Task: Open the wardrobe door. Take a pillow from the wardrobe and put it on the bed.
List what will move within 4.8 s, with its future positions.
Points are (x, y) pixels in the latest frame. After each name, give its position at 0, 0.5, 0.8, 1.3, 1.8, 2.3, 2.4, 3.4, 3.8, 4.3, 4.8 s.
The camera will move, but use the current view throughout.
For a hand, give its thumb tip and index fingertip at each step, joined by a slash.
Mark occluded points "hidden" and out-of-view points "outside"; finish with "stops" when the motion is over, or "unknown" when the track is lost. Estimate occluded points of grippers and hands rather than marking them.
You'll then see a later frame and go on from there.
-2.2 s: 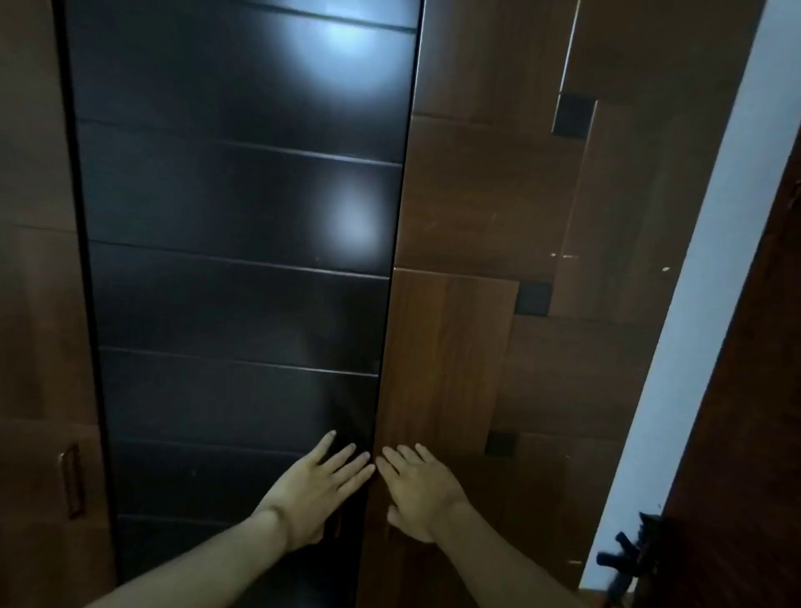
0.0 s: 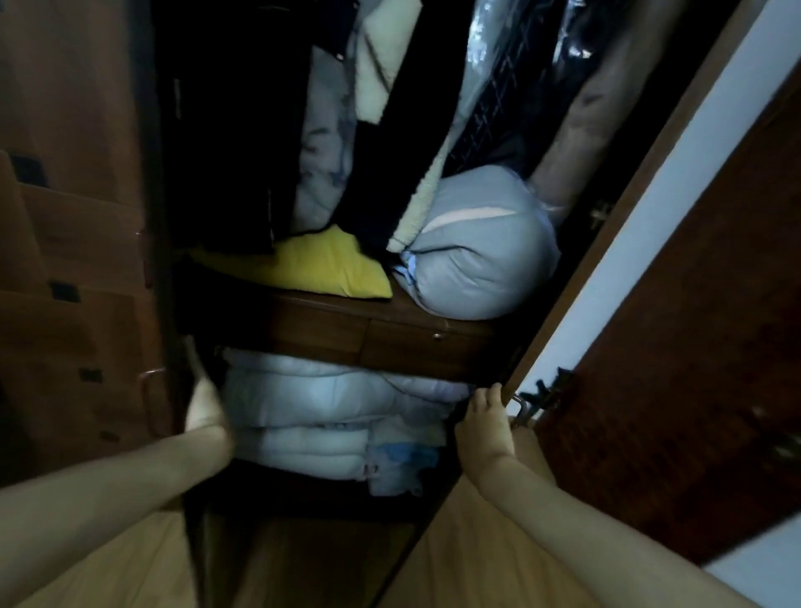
beige woven pillow with blue trim and grey back: (476, 244) (476, 244) (476, 244) (493, 239) (481, 247) (477, 242) (479, 235) (483, 300) (483, 333) (480, 331) (467, 327)

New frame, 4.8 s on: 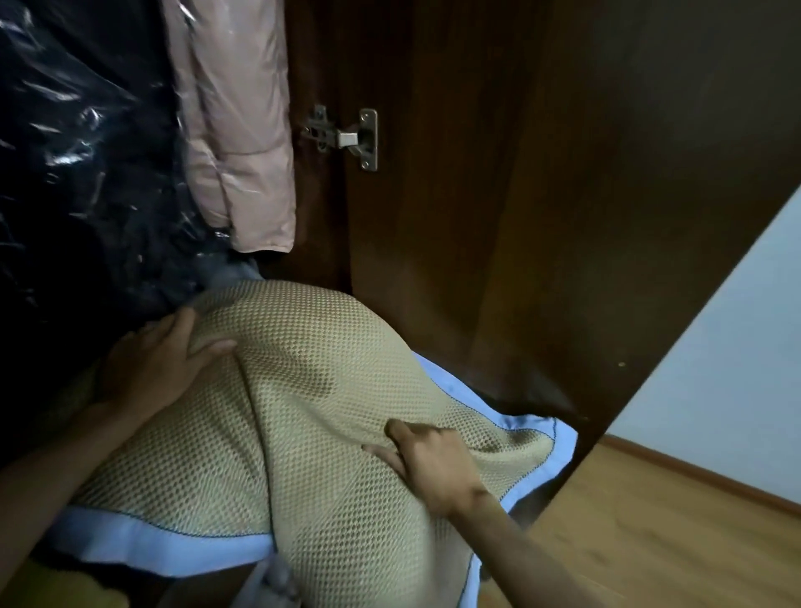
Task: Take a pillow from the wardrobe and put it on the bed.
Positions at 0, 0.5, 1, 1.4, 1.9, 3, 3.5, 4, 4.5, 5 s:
beige woven pillow with blue trim and grey back: (307, 439) (484, 499) outside hidden hidden hidden hidden hidden hidden hidden
left hand: (232, 341)/(191, 338) (451, 404)/(406, 381) outside unknown
right hand: (366, 447)/(396, 443) (604, 510)/(661, 568) unknown

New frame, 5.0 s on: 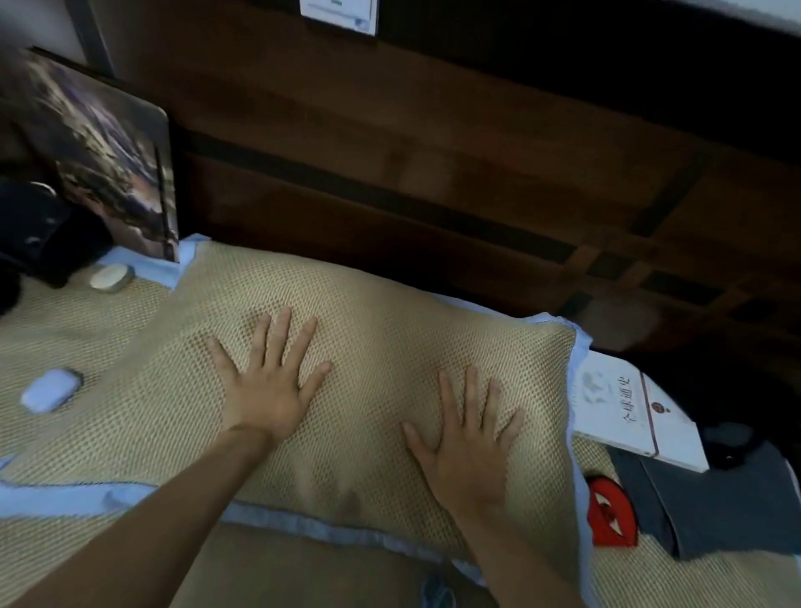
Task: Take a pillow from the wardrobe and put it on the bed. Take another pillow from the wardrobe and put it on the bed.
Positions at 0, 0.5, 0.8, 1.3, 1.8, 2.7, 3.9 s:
beige woven pillow with blue trim and grey back: (344, 401) (346, 401) (343, 398) (346, 355) (361, 367) (403, 461) hidden
left hand: (318, 363)/(302, 319) (289, 344)/(285, 302) (220, 345)/(150, 335) (180, 258)/(150, 258) (354, 268)/(341, 237) (427, 552)/(394, 477) unknown
right hand: (410, 424)/(449, 377) (444, 381)/(472, 346) (487, 389)/(565, 390) (511, 335)/(567, 355) (429, 302)/(455, 276) outside/(594, 580) unknown

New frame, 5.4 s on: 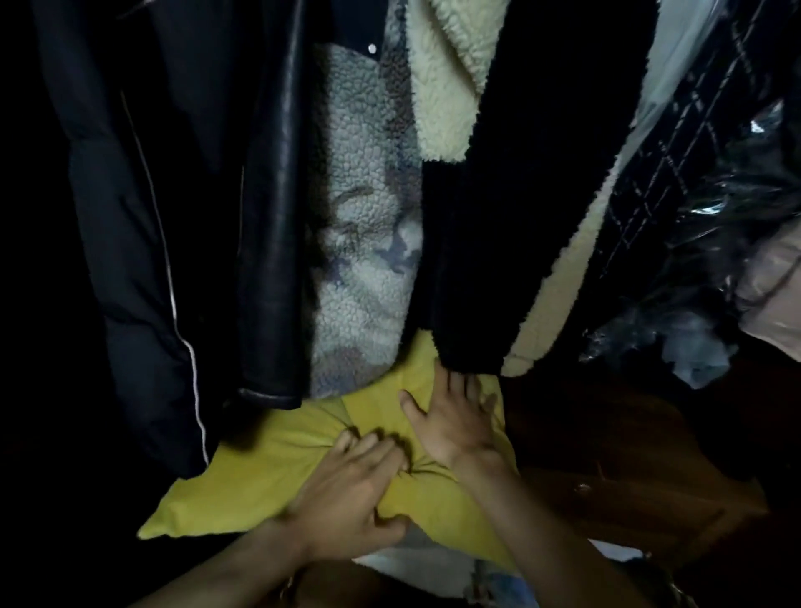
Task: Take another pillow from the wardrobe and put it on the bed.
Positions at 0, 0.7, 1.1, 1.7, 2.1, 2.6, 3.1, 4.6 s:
yellow pillow: (363, 464) (370, 448) (366, 461) outside hidden hidden hidden hidden
left hand: (405, 520)/(397, 483) (374, 433)/(333, 375) (367, 413)/(337, 407) outside unknown
right hand: (404, 389)/(440, 356) (402, 420)/(430, 378) (402, 407)/(431, 392) outside unknown

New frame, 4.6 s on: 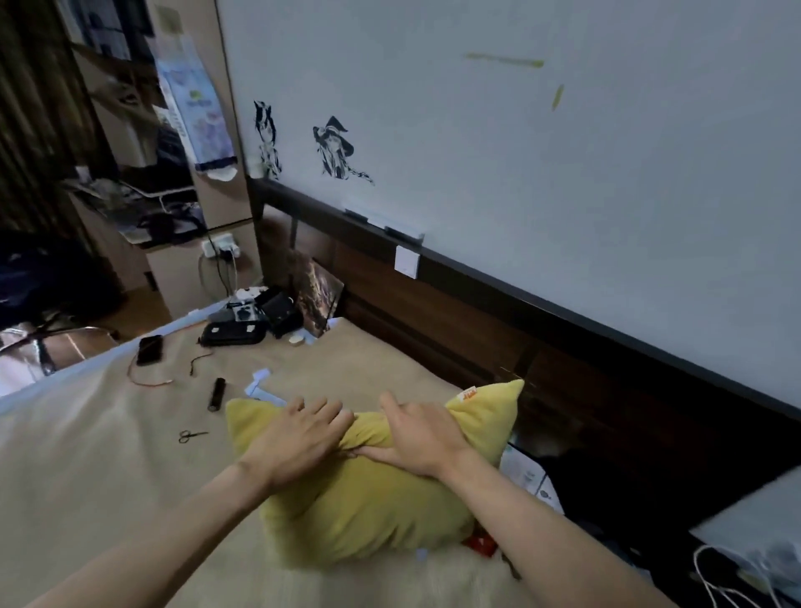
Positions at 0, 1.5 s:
yellow pillow: (373, 476) (451, 322)
left hand: (339, 432)/(333, 428) (409, 339)/(398, 312)
right hand: (351, 453)/(387, 411) (441, 292)/(438, 276)

